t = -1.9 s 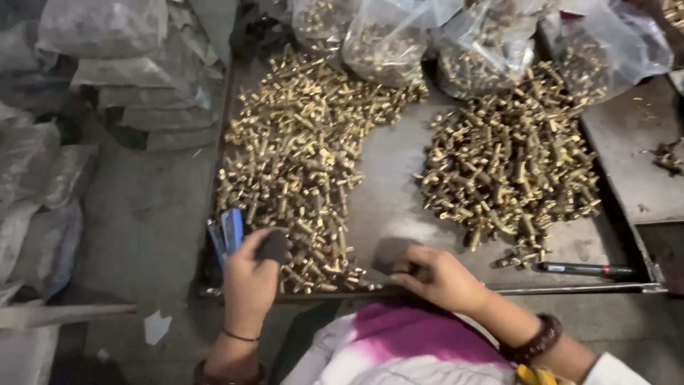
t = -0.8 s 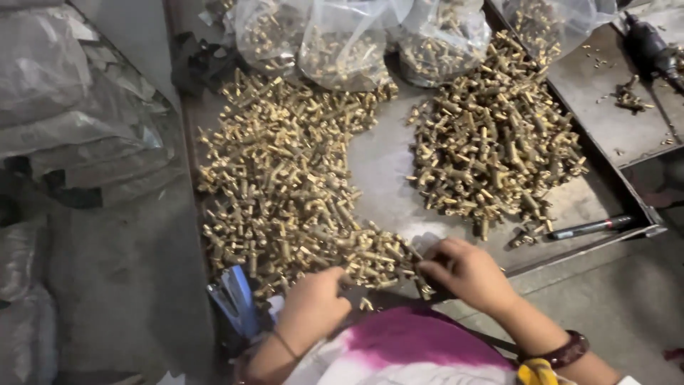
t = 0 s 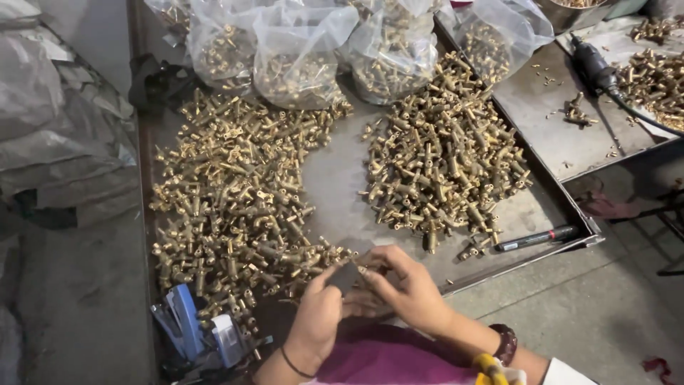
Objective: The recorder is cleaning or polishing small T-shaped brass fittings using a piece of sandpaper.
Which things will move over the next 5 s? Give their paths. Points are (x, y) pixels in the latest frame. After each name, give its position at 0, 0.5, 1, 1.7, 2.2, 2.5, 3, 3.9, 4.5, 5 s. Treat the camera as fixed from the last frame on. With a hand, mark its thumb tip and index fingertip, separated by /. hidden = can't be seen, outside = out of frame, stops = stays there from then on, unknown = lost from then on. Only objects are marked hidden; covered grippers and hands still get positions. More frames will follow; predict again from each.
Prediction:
dark sandpaper piece: (343, 278) (332, 273) (312, 262) (313, 244) (264, 234) (313, 248) (347, 264) (341, 263) (325, 273) (292, 265)
T-shaped brass fitting: (362, 272) (332, 254) (321, 245) (338, 241) (287, 246) hidden hidden hidden hidden hidden
T-shaped brass fitting: hidden hidden hidden hidden hidden (353, 257) (364, 258) (356, 268) (344, 262) (307, 282)
left hand: (344, 286)/(364, 266) (320, 281)/(334, 249) (318, 256)/(320, 234) (315, 249)/(329, 237) (272, 223)/(289, 227) (313, 248)/(322, 241) (343, 275)/(358, 246) (346, 256)/(351, 283) (322, 281)/(334, 254) (295, 259)/(302, 259)
right hand: (369, 275)/(366, 258) (353, 248)/(355, 267) (347, 233)/(348, 258) (345, 225)/(352, 231) (358, 251)/(365, 240) (367, 264)/(361, 240) (379, 258)/(382, 260) (371, 261)/(384, 267) (363, 250)/(367, 275) (346, 259)/(353, 248)

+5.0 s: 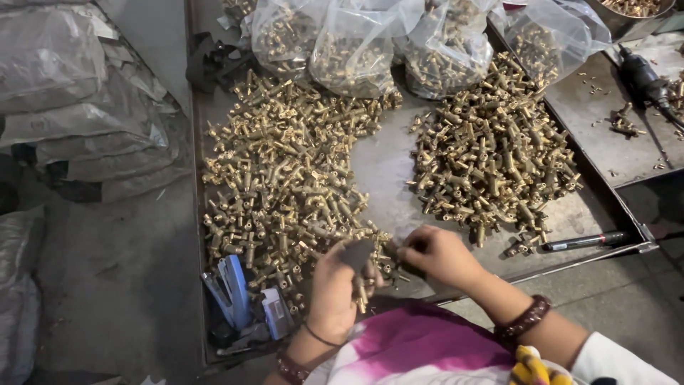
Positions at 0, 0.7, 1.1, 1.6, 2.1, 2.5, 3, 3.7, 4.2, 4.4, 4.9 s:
dark sandpaper piece: (356, 253) (397, 269) (385, 260) (388, 268) (348, 251) (385, 279) (363, 252) (391, 277) (403, 291) (400, 281) (395, 281)
T-shaped brass fitting: (398, 246) (410, 254) (403, 263) (403, 259) (364, 268) hidden hidden hidden hidden hidden hidden
T-shaped brass fitting: hidden hidden hidden hidden hidden (392, 256) (378, 273) (408, 256) (418, 273) (418, 268) (419, 280)
handful of brass fittings: (364, 287) (390, 298) (378, 301) (383, 296) (358, 285) (382, 303) (368, 294) (379, 302) (389, 308) stops
left hand: (358, 248)/(366, 249) (401, 266)/(405, 247) (383, 260)/(395, 272) (391, 268)/(398, 256) (353, 248)/(364, 250) (388, 277)/(386, 243) (364, 251)/(383, 249) (400, 273)/(403, 238) (404, 288)/(418, 261) (404, 283)/(416, 277) (401, 281)/(415, 275)
right hand: (402, 253)/(406, 244) (424, 243)/(419, 262) (411, 262)/(418, 259) (420, 243)/(419, 266) (402, 284)/(406, 269) (423, 253)/(426, 247) (384, 294)/(389, 265) (428, 249)/(417, 249) (436, 270)/(439, 294) (435, 276)/(437, 297) (431, 292)/(436, 282)

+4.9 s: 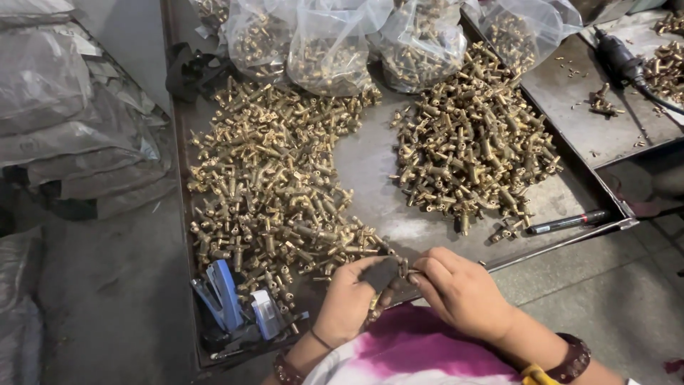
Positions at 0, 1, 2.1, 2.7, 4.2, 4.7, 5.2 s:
dark sandpaper piece: (381, 274) (371, 270) (356, 266) (365, 262) (450, 97) (327, 218) (328, 240)
T-shaped brass fitting: hidden hidden (373, 250) (387, 257) hidden hidden hidden
handful of brass fittings: (377, 305) (370, 302) (355, 295) (366, 300) hidden hidden hidden
left hand: (386, 273)/(399, 266) (379, 276)/(390, 255) (358, 270)/(364, 238) (368, 271)/(376, 254) (441, 112)/(450, 101) (327, 220)/(347, 210) (328, 256)/(337, 224)
right hand: (414, 281)/(418, 271) (423, 262)/(414, 289) (391, 244)/(383, 239) (397, 243)/(405, 254) (427, 251)/(434, 259) (394, 240)/(388, 224) (378, 226)/(378, 218)

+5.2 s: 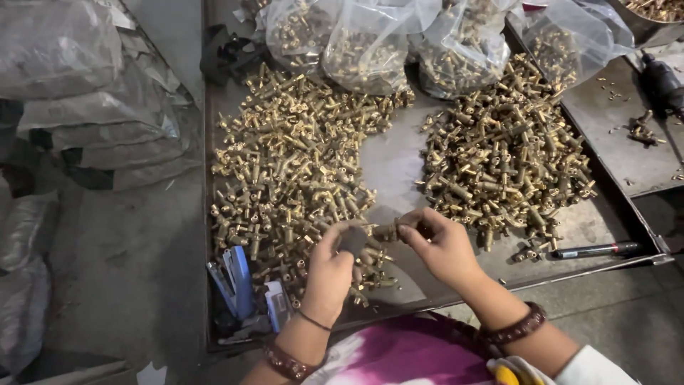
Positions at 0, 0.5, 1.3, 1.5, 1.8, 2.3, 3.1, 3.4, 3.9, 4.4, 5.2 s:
dark sandpaper piece: (352, 241) (397, 265) (392, 254) (401, 260) (397, 264) (357, 256) (392, 275) (397, 274) (390, 262) (385, 267) (375, 268)
T-shaped brass fitting: (389, 230) (413, 246) (414, 256) (419, 246) (409, 244) (386, 240) hidden hidden hidden hidden hidden
T-shaped brass fitting: hidden hidden hidden hidden hidden hidden (396, 257) (405, 255) (415, 264) (405, 257) hidden
handful of brass fittings: hidden hidden hidden hidden hidden hidden hidden hidden hidden (384, 289) (371, 301)
left hand: (350, 256)/(363, 225) (393, 265)/(411, 238) (392, 261)/(407, 249) (404, 266)/(415, 237) (396, 267)/(404, 233) (364, 252)/(366, 232) (392, 278)/(401, 246) (393, 278)/(409, 249) (396, 262)/(406, 273) (382, 272)/(395, 251) (375, 276)/(383, 244)
right hand: (403, 232)/(404, 224) (425, 238)/(423, 266) (427, 255)/(432, 255) (432, 241)/(443, 258) (424, 240)/(417, 262) (430, 225)/(424, 245) (416, 247)/(413, 269) (426, 253)/(426, 272) (426, 268)/(429, 264) (427, 252)/(424, 278) (408, 246)/(408, 233)

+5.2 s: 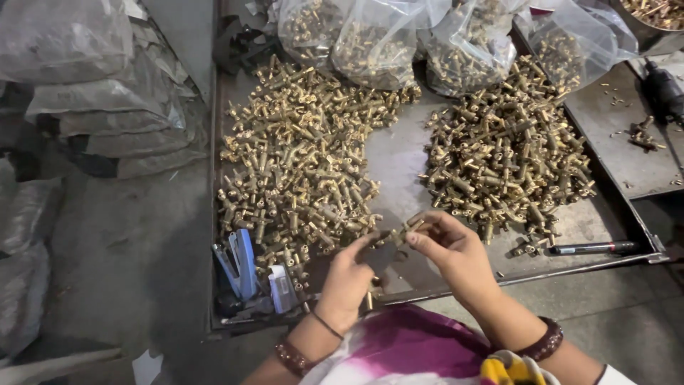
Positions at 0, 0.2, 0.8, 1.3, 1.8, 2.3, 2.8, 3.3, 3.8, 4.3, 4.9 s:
dark sandpaper piece: (378, 259) (383, 261) (388, 261) (384, 266) (369, 260) (311, 241) (357, 255) (393, 267) (396, 261) (396, 226) (449, 190)
T-shaped brass fitting: (398, 235) (398, 245) (411, 260) (404, 259) (397, 259) (335, 246) hidden hidden hidden hidden hidden
T-shaped brass fitting: hidden hidden hidden hidden hidden hidden (394, 238) (407, 251) (419, 243) hidden hidden
handful of brass fittings: (373, 291) (377, 289) (383, 297) (378, 296) (369, 291) (331, 264) (361, 280) (386, 294) (392, 287) (410, 250) hidden
left hand: (377, 267)/(386, 235) (382, 268)/(397, 240) (392, 263)/(404, 262) (387, 265)/(395, 251) (378, 265)/(384, 239) (317, 234)/(333, 226) (362, 255)/(369, 241) (398, 269)/(411, 247) (401, 262)/(410, 234) (401, 223)/(419, 222) (448, 195)/(468, 182)
right hand: (413, 237)/(412, 224) (416, 246)/(412, 242) (424, 251)/(432, 264) (414, 250)/(422, 273) (428, 231)/(416, 261) (396, 253)/(395, 226) (411, 237)/(413, 230) (432, 250)/(420, 257) (445, 244)/(436, 256) (473, 247)/(475, 246) (465, 261)/(473, 261)

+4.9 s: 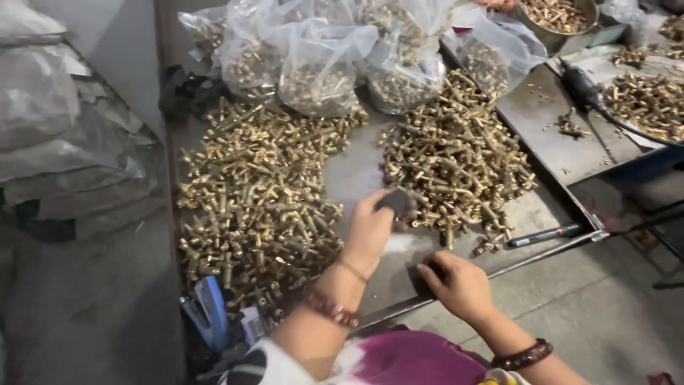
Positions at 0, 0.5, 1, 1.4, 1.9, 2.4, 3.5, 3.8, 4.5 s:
dark sandpaper piece: (392, 204) (279, 284) (291, 292) (313, 286) (342, 283) (358, 275) (296, 270) (317, 294) (323, 288)
T-shaped brass fitting: hidden hidden (339, 263) (344, 269) (362, 266) (382, 270) (311, 294) (323, 313) (323, 316)
T-shaped brass fitting: hidden hidden hidden hidden hidden hidden (354, 280) (331, 270) (346, 275)
left hand: (392, 210)/(407, 195) (280, 292)/(294, 270) (294, 300)/(307, 280) (312, 289)/(323, 274) (343, 293)/(352, 253) (359, 268)/(375, 281) (299, 273)/(314, 265) (322, 295)/(333, 264) (329, 284)/(339, 272)
right hand: (421, 268)/(430, 267) (347, 273)/(334, 254) (346, 274)/(342, 247) (342, 283)/(345, 262) (375, 264)/(374, 280) (392, 267)/(397, 269) (367, 294)/(367, 277) (343, 278)/(352, 273) (357, 274)/(360, 293)

